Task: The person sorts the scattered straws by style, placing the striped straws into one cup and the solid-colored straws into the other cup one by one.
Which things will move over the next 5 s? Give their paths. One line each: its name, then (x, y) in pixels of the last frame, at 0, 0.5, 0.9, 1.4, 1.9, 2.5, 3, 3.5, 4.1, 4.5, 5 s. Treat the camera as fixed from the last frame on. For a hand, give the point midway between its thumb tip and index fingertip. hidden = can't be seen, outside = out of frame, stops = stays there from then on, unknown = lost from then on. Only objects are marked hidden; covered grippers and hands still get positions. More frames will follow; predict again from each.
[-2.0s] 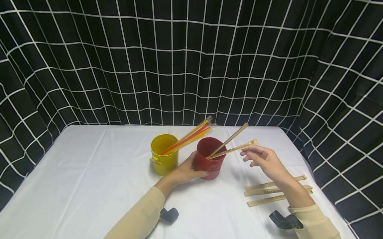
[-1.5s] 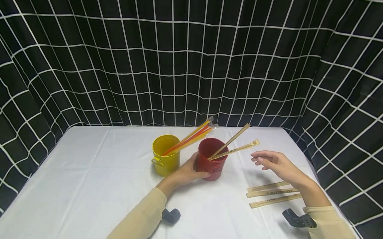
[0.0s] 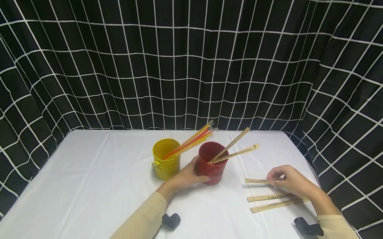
paper-wrapped straw: (275, 183) (277, 163) (290, 152) (296, 149) (286, 137) (278, 142) (270, 144) (256, 147) (250, 149) (241, 156) (237, 152)
right hand: (269, 175) (274, 157) (287, 145) (294, 142) (285, 131) (277, 138) (271, 141) (257, 144) (252, 147) (247, 149) (248, 146)

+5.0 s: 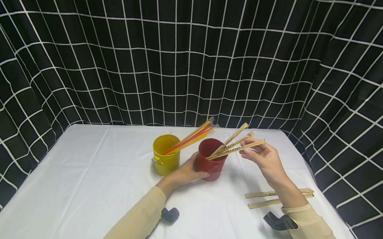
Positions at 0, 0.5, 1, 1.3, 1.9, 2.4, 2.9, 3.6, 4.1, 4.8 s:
paper-wrapped straw: (278, 193) (278, 193) (278, 193) (278, 193) (279, 193) (277, 196) (276, 180) (284, 159) (278, 158) (289, 145)
right hand: (247, 144) (250, 153) (265, 172) (265, 180) (262, 186) (263, 188) (264, 173) (284, 146) (282, 147) (298, 137)

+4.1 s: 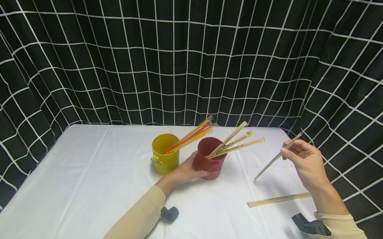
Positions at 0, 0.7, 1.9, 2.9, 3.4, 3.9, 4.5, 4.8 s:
paper-wrapped straw: (277, 157) (287, 143) (235, 149) stops
right hand: (281, 146) (296, 135) (251, 143) (252, 147) (251, 150) (263, 170) (266, 193) (265, 193)

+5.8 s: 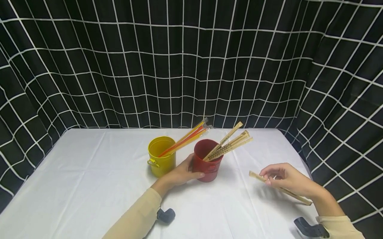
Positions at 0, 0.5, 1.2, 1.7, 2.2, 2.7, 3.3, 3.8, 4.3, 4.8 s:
paper-wrapped straw: (279, 188) (270, 169) (271, 144) (250, 147) (239, 151) (231, 152) stops
right hand: (265, 174) (270, 150) (282, 134) (263, 141) (251, 145) (239, 151) (237, 153) (243, 151) (245, 149) (253, 140)

